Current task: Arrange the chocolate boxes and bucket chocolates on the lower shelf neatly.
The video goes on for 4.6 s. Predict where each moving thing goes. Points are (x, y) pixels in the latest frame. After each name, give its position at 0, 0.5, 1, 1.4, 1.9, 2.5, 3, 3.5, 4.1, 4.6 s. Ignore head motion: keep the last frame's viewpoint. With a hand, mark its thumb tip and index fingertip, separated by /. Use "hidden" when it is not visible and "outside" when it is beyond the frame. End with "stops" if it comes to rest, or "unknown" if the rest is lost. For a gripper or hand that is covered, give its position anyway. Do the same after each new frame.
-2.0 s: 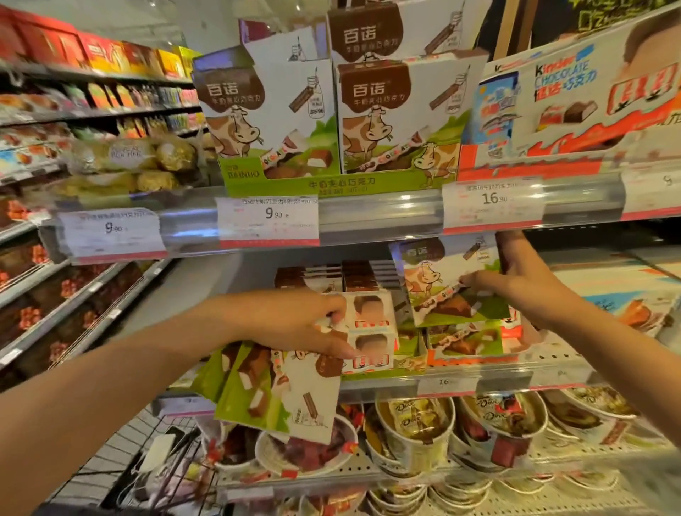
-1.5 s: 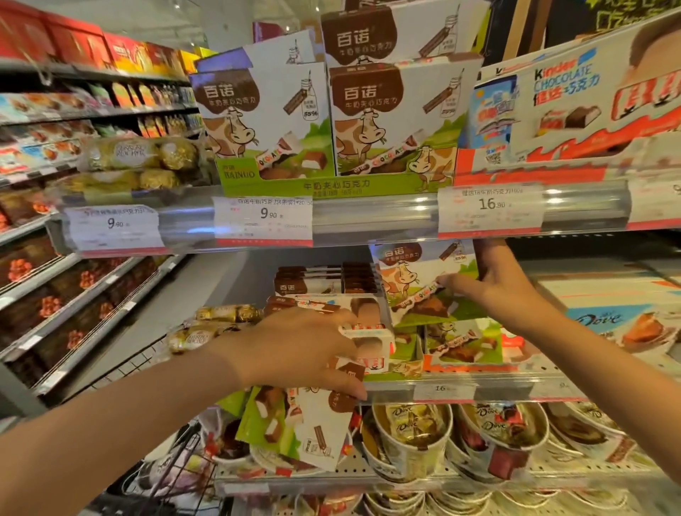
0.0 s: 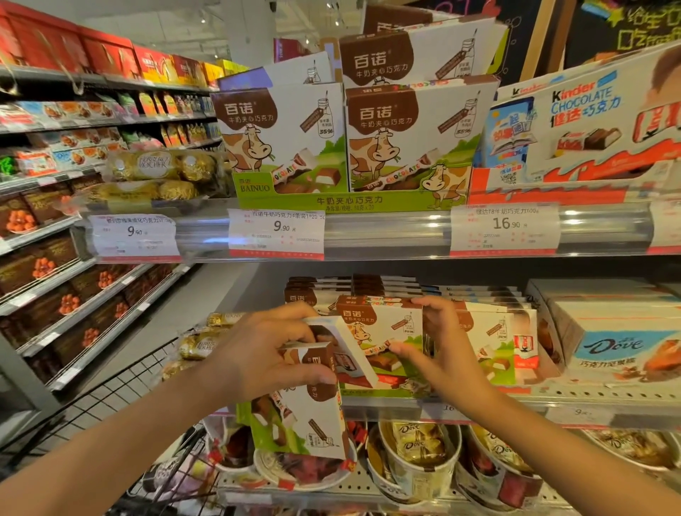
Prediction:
Bainuo cow chocolate box: (381, 340) (393, 353) (401, 361) stops
bunch of Bainuo cow chocolate boxes: (298, 410) (308, 413) (312, 419) (315, 419) (318, 407) (336, 355) (288, 369) (302, 397) (306, 319) (317, 321)
Kinder chocolate box: (346, 349) (356, 355) (360, 363) (363, 359) (365, 349) (382, 301) (340, 310) (350, 328) (439, 317) (439, 333)
Kinder chocolate box: hidden hidden hidden hidden (375, 290) (493, 289) (497, 397) (422, 431) (540, 398) (534, 414)
left hand: (331, 373)/(319, 354) (348, 374)/(334, 361) (356, 385)/(339, 365) (362, 382)/(341, 361) (365, 371)/(327, 363) (369, 294)/(355, 317) (314, 310)/(314, 333) (340, 342)/(340, 357) (307, 274)/(288, 264) (291, 318)/(284, 300)
right hand: (390, 346)/(410, 301) (395, 374)/(414, 328) (371, 310)/(375, 316) (369, 323)/(375, 325) (403, 277)/(391, 261) (536, 252)/(521, 256) (460, 312)/(505, 343) (356, 342)/(369, 344) (485, 310)/(473, 314) (474, 330)/(472, 340)

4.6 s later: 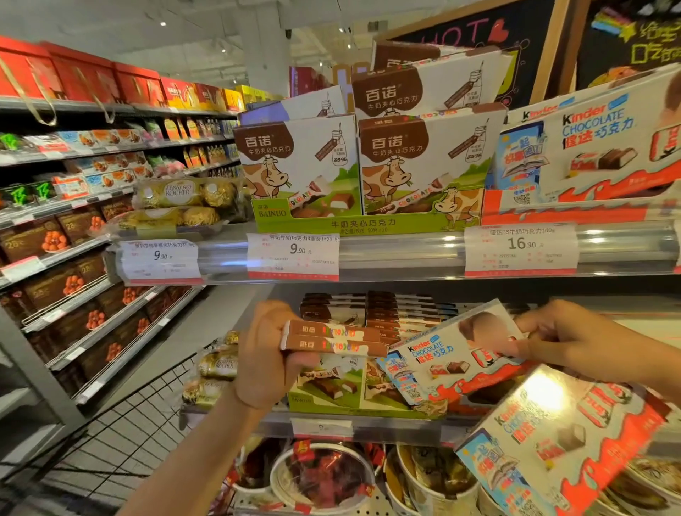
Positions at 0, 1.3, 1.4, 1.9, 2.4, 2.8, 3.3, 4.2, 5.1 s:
bunch of Bainuo cow chocolate boxes: (332, 340) (332, 370) (331, 368) (331, 346) (337, 358) (345, 370) stops
Kinder chocolate box: (455, 354) (440, 362) (441, 361) (440, 362) (468, 347) (472, 349) (471, 364) (502, 412) (455, 471)
Kinder chocolate box: (559, 442) (545, 447) (544, 448) (542, 452) (571, 463) (561, 483) (662, 464) hidden hidden
small stack of Bainuo cow chocolate boxes: hidden hidden hidden hidden hidden hidden hidden (531, 347) (540, 314)
left hand: (307, 339)/(300, 320) (362, 362)/(360, 322) (351, 377)/(359, 326) (350, 354)/(343, 306) (378, 374)/(385, 284) (428, 368)/(422, 318) (443, 340)/(431, 329) (478, 406)/(457, 390) (448, 453)/(420, 430)
right hand: (492, 352)/(490, 361) (489, 352)/(492, 368) (488, 351)/(491, 365) (480, 354)/(482, 364) (525, 350)/(516, 357) (536, 360)/(534, 382) (654, 345)/(655, 346) (537, 321)/(534, 320) (532, 333)/(534, 291)

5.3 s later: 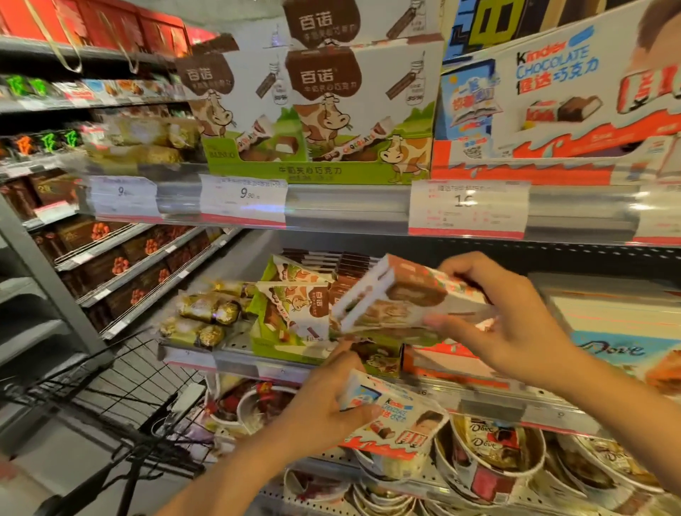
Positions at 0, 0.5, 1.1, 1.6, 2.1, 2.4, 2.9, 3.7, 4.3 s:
Kinder chocolate box: (392, 417) (343, 421) (355, 369) (510, 322) (465, 323) (468, 325) (470, 330) (465, 342) (460, 346)
small stack of Bainuo cow chocolate boxes: (413, 300) (303, 313) (281, 309) stops
left hand: (380, 400)/(363, 373) (342, 409)/(345, 371) (340, 353)/(334, 325) (396, 332)/(398, 274) (387, 328)/(395, 281) (388, 330)/(398, 286) (388, 327)/(394, 280) (389, 329)/(397, 283) (630, 361)/(611, 315)
right hand: (421, 316)/(425, 280) (300, 314)/(293, 276) (355, 365)/(345, 301) (514, 329)/(487, 275) (474, 328)/(451, 278) (482, 330)/(454, 283) (482, 332)/(455, 284) (479, 336)/(464, 279) outside

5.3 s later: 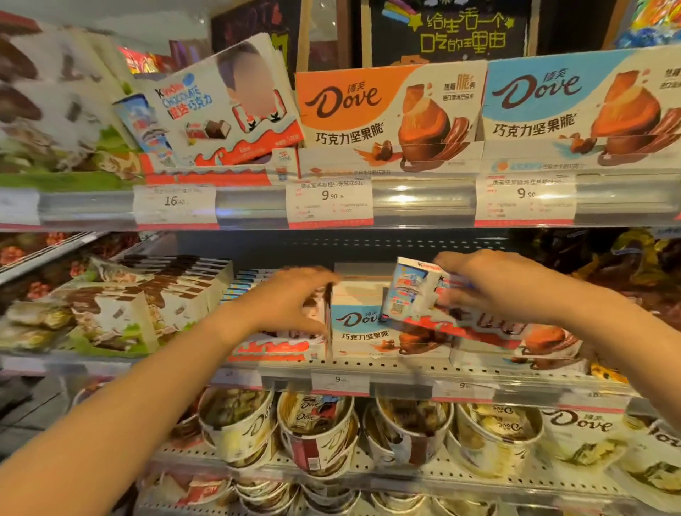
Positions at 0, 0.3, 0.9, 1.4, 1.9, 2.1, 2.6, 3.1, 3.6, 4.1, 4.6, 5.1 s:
Kinder chocolate box: (452, 305) (332, 301) (263, 323) (260, 327) (265, 321) stops
blue Dove chocolate box: (385, 330) (385, 330) (385, 330) (385, 330) (385, 330) (385, 330) (385, 330) (385, 330) (393, 329) (398, 294) (390, 299) (353, 314)
orange Dove chocolate box: hidden hidden hidden hidden hidden hidden hidden hidden (530, 281) (543, 286) (548, 262) (448, 298)
left hand: (331, 329)/(343, 278) (224, 339)/(235, 274) (212, 329)/(228, 276) (216, 323)/(232, 268) (374, 316)/(378, 289) (397, 334)/(392, 299) (388, 322)/(398, 297) (390, 321)/(399, 297) (392, 325)/(396, 298) (385, 300)/(386, 275) (359, 310)/(359, 281) (328, 321)/(322, 297)
right hand: (434, 298)/(429, 276) (307, 297)/(300, 263) (245, 312)/(237, 288) (252, 315)/(249, 276) (455, 287)/(447, 277) (500, 321)/(494, 295) (489, 317)/(477, 280) (491, 310)/(482, 279) (517, 314)/(502, 304) (522, 282)/(508, 274) (523, 265)/(506, 242) (395, 278)/(379, 259)

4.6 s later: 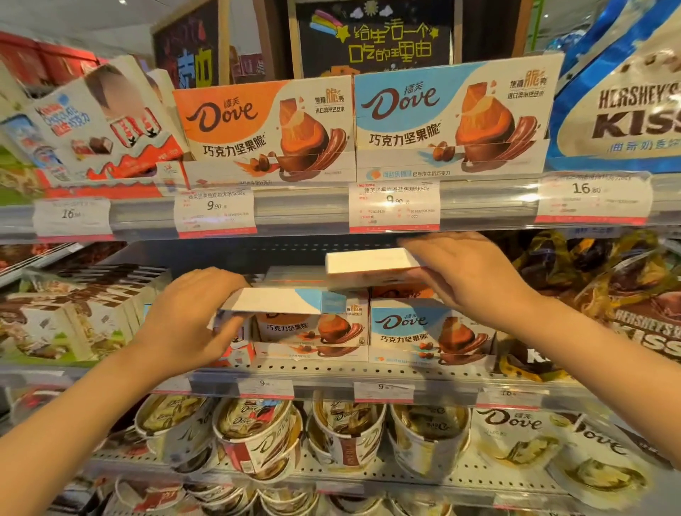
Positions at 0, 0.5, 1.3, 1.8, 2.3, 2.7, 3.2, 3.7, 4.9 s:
blue Dove chocolate box: (285, 303) (240, 319) (274, 324) (390, 318) (430, 298) (429, 326) (431, 335) stops
orange Dove chocolate box: (378, 266) (293, 300) (312, 331) stops
blue Dove chocolate box: hidden hidden hidden hidden hidden hidden hidden (321, 276) (394, 279)
left hand: (248, 314)/(252, 287) (206, 326)/(207, 303) (255, 331)/(259, 303) (349, 333)/(347, 270) (332, 334)/(330, 285) (327, 334)/(329, 285) (325, 332)/(330, 285) (324, 331)/(335, 284) (366, 326)/(341, 262)
right hand: (409, 268)/(400, 246) (298, 283)/(287, 264) (328, 273)/(311, 274) (408, 310)/(374, 271) (454, 293)/(438, 260) (452, 318)/(434, 287) (363, 292)/(358, 285) (344, 293)/(368, 297) (444, 251)/(431, 244)

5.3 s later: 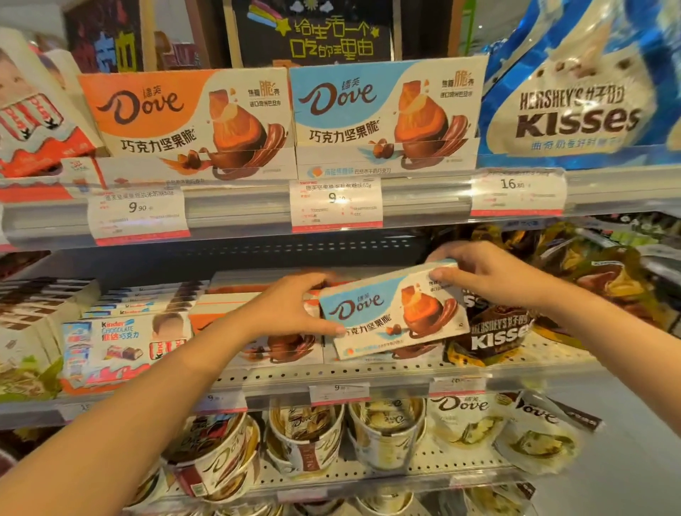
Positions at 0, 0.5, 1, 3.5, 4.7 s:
blue Dove chocolate box: (394, 310) (383, 332) stops
left hand: (343, 330)/(343, 279) (328, 319)/(333, 293) (334, 322)/(338, 286) (268, 339)/(233, 291) (228, 286)/(246, 264)
right hand: (426, 270)/(421, 271) (420, 313)/(406, 293) (388, 275)/(383, 273) unknown

